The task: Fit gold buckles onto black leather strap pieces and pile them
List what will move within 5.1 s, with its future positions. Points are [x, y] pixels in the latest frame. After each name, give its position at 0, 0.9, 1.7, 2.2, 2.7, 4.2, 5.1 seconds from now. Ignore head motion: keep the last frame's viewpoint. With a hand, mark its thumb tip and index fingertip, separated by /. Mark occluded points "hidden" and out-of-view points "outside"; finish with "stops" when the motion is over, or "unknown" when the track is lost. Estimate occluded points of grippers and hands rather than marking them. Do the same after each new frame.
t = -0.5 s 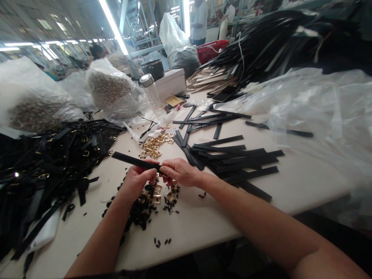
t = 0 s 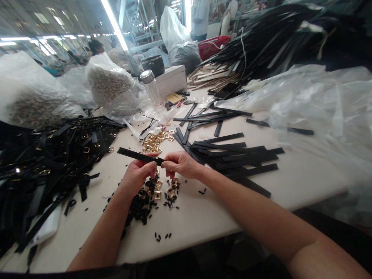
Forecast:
black leather strap with gold buckle: [142, 157] [153, 144] [153, 141] [151, 145] [150, 146] [151, 149] [142, 157]
left hand: [156, 162]/[157, 156] [158, 166]/[158, 170] [155, 158]/[153, 162] [161, 163]/[159, 165] [153, 178]/[155, 179] [162, 164]/[160, 161] [157, 159]/[156, 157]
right hand: [161, 165]/[164, 168] [166, 156]/[168, 161] [165, 154]/[167, 160] [164, 154]/[166, 161] [164, 157]/[166, 162] [162, 165]/[161, 167] [166, 162]/[168, 166]

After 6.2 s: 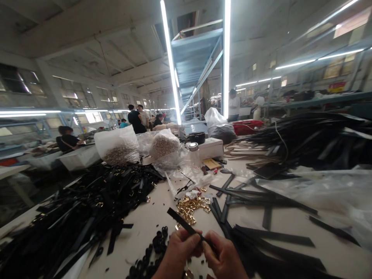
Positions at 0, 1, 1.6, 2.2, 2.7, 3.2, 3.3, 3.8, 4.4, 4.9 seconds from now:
left hand: [200, 234]/[201, 234] [197, 233]/[198, 233] [94, 194]/[93, 194] [57, 212]/[61, 211] [45, 253]/[47, 244] [180, 252]/[182, 237] [187, 258]/[187, 243] outside/[203, 272] outside/[205, 265] outside/[208, 270]
right hand: [201, 241]/[203, 254] [200, 243]/[201, 245] [208, 234]/[207, 227] [208, 234]/[208, 229] [242, 223]/[241, 217] outside outside outside outside outside

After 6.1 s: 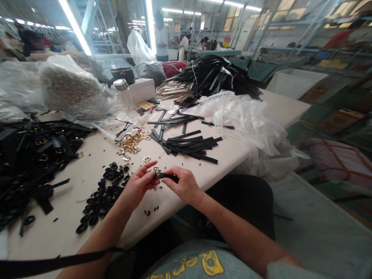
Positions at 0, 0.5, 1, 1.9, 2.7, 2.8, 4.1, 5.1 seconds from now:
black leather strap piece: [171, 178] [174, 181] [174, 177] [180, 180] [187, 215] [187, 224] [180, 237] [180, 231]
small black keeper loop: hidden hidden hidden [125, 173] [169, 210] [169, 219] hidden hidden
left hand: [157, 171]/[157, 162] [165, 180]/[168, 178] [162, 174]/[162, 178] [130, 174]/[129, 175] [170, 216]/[164, 208] [173, 223]/[166, 211] [179, 246]/[172, 238] [172, 230]/[168, 234]
right hand: [162, 179]/[163, 177] [167, 181]/[169, 184] [172, 178]/[172, 179] [177, 180]/[178, 184] [183, 216]/[184, 221] [185, 224]/[186, 228] [182, 248]/[173, 222] [184, 233]/[190, 243]

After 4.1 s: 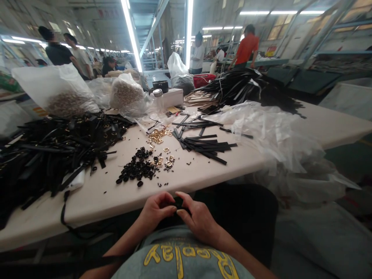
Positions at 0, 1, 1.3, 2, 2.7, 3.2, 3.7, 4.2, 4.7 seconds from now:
black leather strap piece: [179, 205] [180, 201] [179, 193] [180, 194] [184, 183] [190, 177] [194, 180] [195, 181] [193, 184]
gold buckle: hidden hidden hidden [170, 162] [172, 169] [182, 176] [186, 182] [188, 184] [185, 186]
left hand: [177, 208]/[174, 204] [174, 196]/[171, 200] [169, 169]/[168, 168] [170, 166]/[167, 166] [173, 168]/[169, 166] [181, 176]/[177, 167] [184, 184]/[183, 182] [184, 186]/[186, 186] [184, 187]/[185, 188]
right hand: [179, 211]/[176, 194] [183, 204]/[186, 214] [183, 197]/[179, 200] [182, 197]/[180, 202] [183, 186]/[183, 191] [185, 179]/[184, 180] [187, 180]/[190, 187] [188, 180]/[190, 187] [187, 183]/[192, 191]

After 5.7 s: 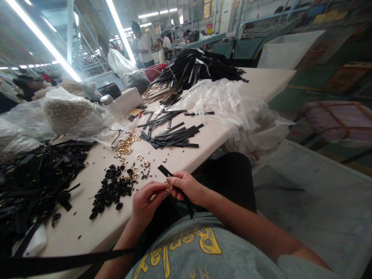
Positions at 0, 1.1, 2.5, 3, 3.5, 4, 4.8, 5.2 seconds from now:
black leather strap piece: [177, 188] [168, 195] [171, 180] stops
gold buckle: [169, 188] [163, 201] [165, 184] [156, 175] [159, 178] [160, 179] [164, 181] [165, 182]
left hand: [166, 192]/[168, 188] [166, 199]/[167, 199] [162, 189]/[162, 187] [152, 177]/[149, 174] [154, 174]/[155, 174] [158, 179]/[156, 175] [161, 181]/[160, 177] [162, 182]/[157, 179]
right hand: [165, 179]/[170, 188] [164, 203]/[159, 203] [166, 184]/[169, 189] [167, 185]/[163, 188] [167, 184]/[166, 189] [164, 186]/[165, 189] [166, 185]/[164, 188] [165, 184]/[167, 188]

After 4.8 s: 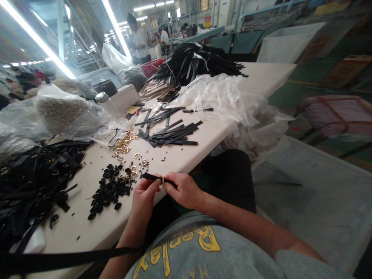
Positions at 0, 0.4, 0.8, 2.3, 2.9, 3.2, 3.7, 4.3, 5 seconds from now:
black leather strap piece: [166, 181] [168, 181] [169, 182] [152, 174] [156, 159] [149, 159] [145, 168] [142, 174] [140, 172]
small black keeper loop: hidden hidden hidden [154, 169] [156, 162] [153, 165] [149, 172] [144, 176] [144, 177]
left hand: [159, 181]/[158, 176] [160, 181]/[155, 178] [158, 184]/[159, 179] [149, 183]/[148, 183] [158, 180]/[159, 182] [159, 186]/[160, 184] [118, 203]/[117, 202] [119, 196]/[118, 192] [140, 185]/[142, 185]
right hand: [164, 184]/[163, 188] [163, 183]/[166, 188] [163, 185]/[167, 190] [156, 174]/[158, 175] [154, 178]/[151, 180] [155, 176]/[154, 180] [154, 182]/[157, 187] [151, 187]/[155, 193] [152, 188]/[156, 193]

